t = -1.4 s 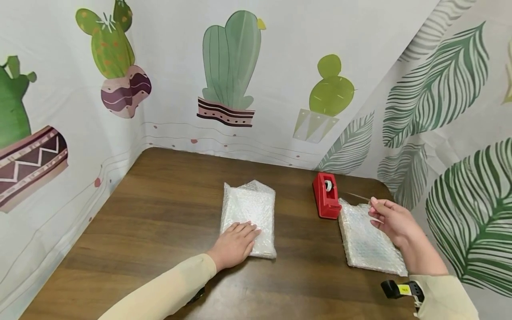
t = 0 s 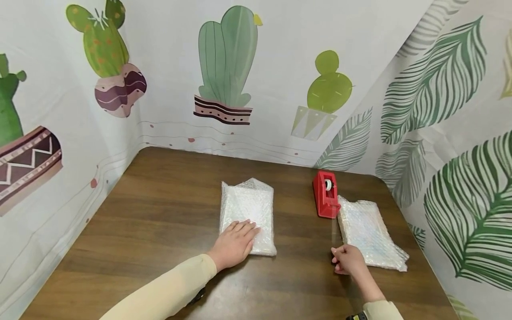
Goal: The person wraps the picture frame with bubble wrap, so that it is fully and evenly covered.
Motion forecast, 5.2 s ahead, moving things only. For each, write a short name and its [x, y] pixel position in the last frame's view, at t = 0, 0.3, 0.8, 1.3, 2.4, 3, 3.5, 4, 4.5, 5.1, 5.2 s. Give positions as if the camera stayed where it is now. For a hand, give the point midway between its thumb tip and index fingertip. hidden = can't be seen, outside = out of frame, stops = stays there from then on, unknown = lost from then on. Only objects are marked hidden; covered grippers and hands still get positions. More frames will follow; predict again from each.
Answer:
strip of clear tape: [334, 231] [334, 232] [333, 230] hidden [333, 234] [332, 235] [333, 236] [331, 236] [329, 234] [324, 222] [324, 221]

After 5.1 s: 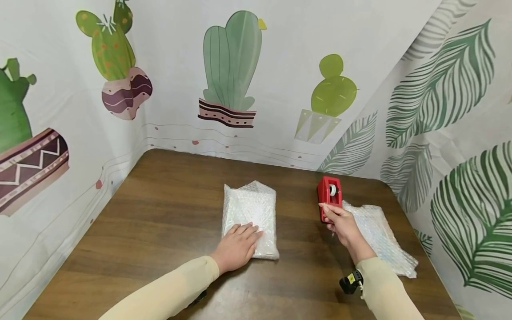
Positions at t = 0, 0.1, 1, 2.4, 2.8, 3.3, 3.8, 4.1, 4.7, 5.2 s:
strip of clear tape: [328, 227] [327, 226] [275, 203] [243, 209] [245, 212] [248, 213] [252, 213] [252, 212] [255, 213] [257, 211]
right hand: [324, 206] [324, 203] [276, 193] [236, 210] [239, 212] [245, 212] [252, 213] [249, 211] [262, 212] [266, 212]

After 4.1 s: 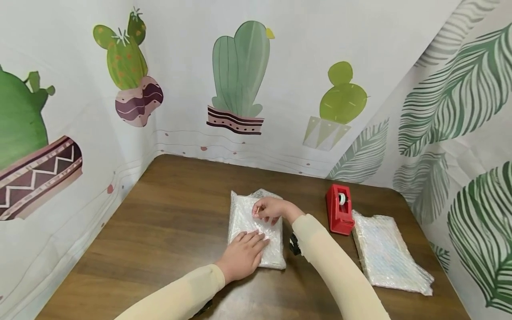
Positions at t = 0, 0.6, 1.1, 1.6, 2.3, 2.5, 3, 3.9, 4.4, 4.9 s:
bubble-wrapped picture frame: [256, 229] [256, 229] [256, 229] [256, 229] [256, 229] [256, 229] [256, 228] [256, 228] [256, 228] [270, 217]
left hand: [266, 247] [266, 247] [267, 247] [266, 247] [266, 246] [266, 246] [260, 237] [233, 240] [233, 240] [247, 228]
right hand: [256, 218] [268, 219] [273, 220] [280, 221] [282, 224] [283, 223] [280, 233] [279, 241] [279, 240] [295, 230]

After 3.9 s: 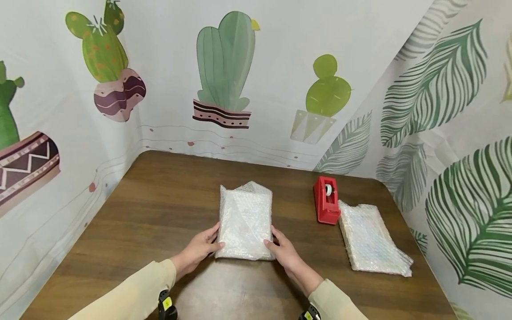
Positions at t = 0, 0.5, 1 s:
bubble-wrapped picture frame: [246, 222] [245, 222] [260, 210]
left hand: [223, 235] [223, 235] [236, 222]
right hand: [268, 234] [268, 233] [284, 223]

